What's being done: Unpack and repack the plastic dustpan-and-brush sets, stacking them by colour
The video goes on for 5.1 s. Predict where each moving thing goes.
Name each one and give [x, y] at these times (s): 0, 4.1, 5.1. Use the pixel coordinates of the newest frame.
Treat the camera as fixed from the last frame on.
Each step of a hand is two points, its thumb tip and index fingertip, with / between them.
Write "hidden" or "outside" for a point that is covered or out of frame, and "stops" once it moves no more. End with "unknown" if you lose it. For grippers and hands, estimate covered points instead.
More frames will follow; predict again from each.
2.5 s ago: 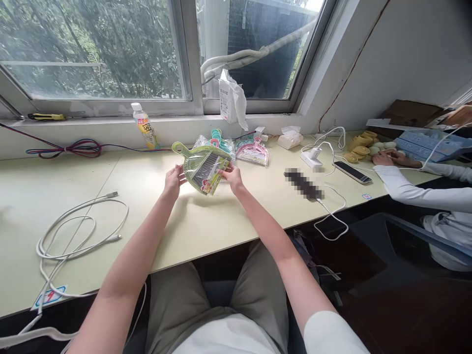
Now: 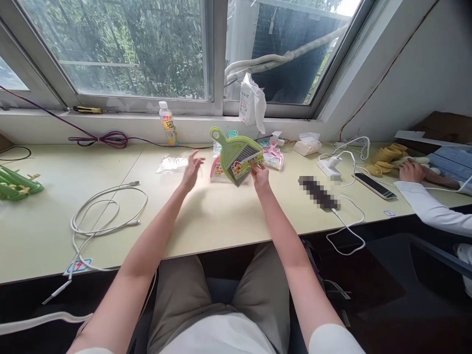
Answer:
green plastic dustpan: [238, 156] [237, 199] [242, 201]
green brush with grey bristles: [241, 159] [238, 203] [238, 203]
colourful paper label: [247, 164] [287, 192] [287, 192]
left hand: [202, 159]/[200, 154] [226, 186]/[221, 192] [229, 187]/[221, 194]

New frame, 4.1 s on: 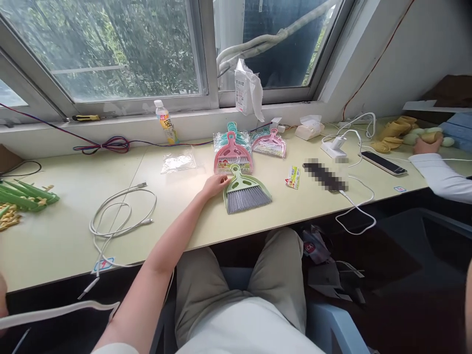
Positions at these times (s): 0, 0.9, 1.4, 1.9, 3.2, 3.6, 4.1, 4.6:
green plastic dustpan: [245, 191] [249, 192] [257, 193] [250, 189] [247, 195] [258, 193] stops
green brush with grey bristles: [244, 193] [244, 193] [252, 196] [252, 190] [291, 190] [258, 198] stops
left hand: [232, 179]/[228, 186] [236, 180]/[229, 187] [240, 180]/[237, 189] [247, 174]/[244, 163] [231, 180]/[225, 189] [239, 188]/[234, 190] [233, 183]/[243, 181] [234, 184]/[242, 183]

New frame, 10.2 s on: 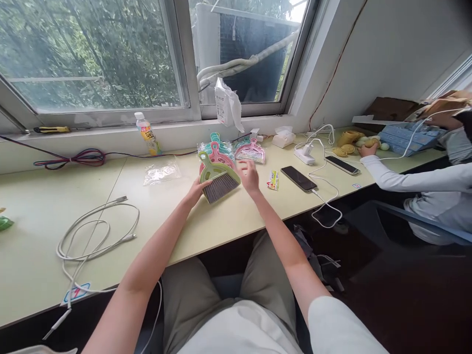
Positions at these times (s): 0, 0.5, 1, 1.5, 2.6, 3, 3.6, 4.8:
green plastic dustpan: [218, 180] [215, 175] [198, 169] [195, 166] [203, 168] [199, 174] [204, 177] [202, 172]
green brush with grey bristles: [219, 183] [218, 178] [204, 172] [198, 166] [206, 170] [202, 175] [206, 178] [205, 173]
colourful paper label: [274, 180] [251, 204] [251, 155] [206, 166] [210, 169] [206, 174] [209, 176] [209, 171]
clear plastic bag: [162, 173] [162, 173] [162, 173] [162, 173] [161, 178] [158, 178] [159, 168] [169, 153]
left hand: [215, 179]/[215, 171] [210, 179]/[208, 171] [193, 171]/[196, 172] [199, 177]/[195, 169] [179, 180]/[180, 179] [172, 182]/[161, 184] [162, 178]/[164, 177] [178, 173]/[182, 171]
right hand: [239, 169]/[239, 164] [253, 235]/[245, 216] [260, 152]/[255, 146] [197, 184]/[195, 177] [212, 173]/[214, 173] stops

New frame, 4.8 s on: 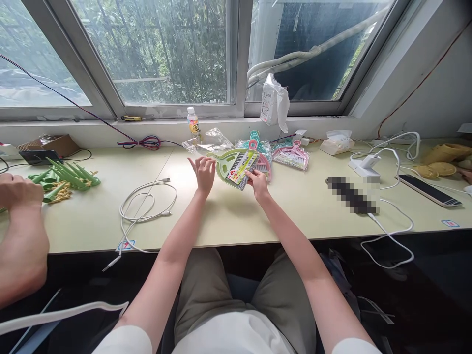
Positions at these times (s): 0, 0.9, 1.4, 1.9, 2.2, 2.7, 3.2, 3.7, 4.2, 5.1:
green plastic dustpan: [236, 166] [242, 158] [243, 161] [244, 158] [248, 162] [254, 157] [254, 161] [250, 161] [237, 163] [244, 160]
green brush with grey bristles: [239, 167] [244, 161] [244, 163] [245, 160] [250, 164] [255, 160] [254, 164] [251, 163] [238, 164] [245, 163]
colourful paper label: [243, 166] [248, 162] [248, 165] [249, 165] [252, 169] [257, 165] [257, 167] [253, 167] [240, 169] [245, 167]
clear plastic bag: [209, 144] [233, 144] [239, 151] [244, 153] [250, 159] [256, 157] [255, 160] [251, 162] [236, 165] [245, 164]
left hand: [214, 163]/[218, 162] [228, 164]/[231, 157] [235, 167]/[239, 167] [242, 173]/[241, 168] [243, 176]/[242, 170] [249, 175]/[253, 173] [250, 176]/[249, 172] [243, 174]/[245, 171] unknown
right hand: [244, 171]/[244, 170] [247, 166]/[250, 164] [247, 168]/[251, 165] [252, 166]/[255, 162] [264, 164]/[266, 162] [269, 161]/[274, 159] [268, 164]/[272, 161] [270, 161]/[266, 163] [260, 164]/[256, 163] [263, 165]/[263, 157]

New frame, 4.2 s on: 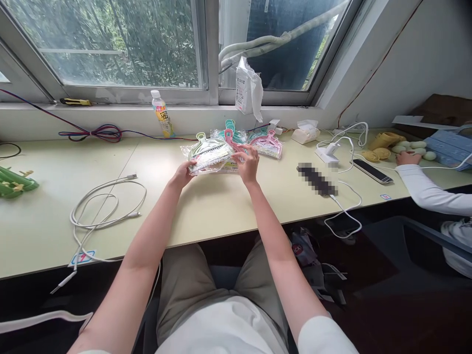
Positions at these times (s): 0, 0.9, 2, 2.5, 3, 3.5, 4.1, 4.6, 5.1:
green plastic dustpan: [212, 155] [219, 152] [227, 157] [225, 152] [226, 145] [229, 137] [230, 130] stops
green brush with grey bristles: [213, 156] [220, 155] [227, 160] [225, 154] [226, 146] [229, 139] [230, 132] stops
colourful paper label: [215, 161] [221, 159] [227, 165] [226, 160] [226, 151] [230, 145] [230, 137] [231, 138] [232, 141]
clear plastic bag: [209, 157] [220, 156] [227, 160] [225, 155] [226, 147] [229, 140] [230, 133] stops
bagged dusky pink dustpan set: [232, 153] hidden hidden hidden hidden hidden hidden [236, 120] [236, 122]
bagged teal dustpan set: [229, 136] [229, 136] [229, 136] [229, 136] [231, 131] [233, 127] [234, 120] stops
right hand: [235, 155]/[231, 155] [238, 156]/[239, 147] [244, 167]/[246, 163] [273, 150]/[277, 149] [285, 155]/[284, 153] [291, 155]/[290, 154] stops

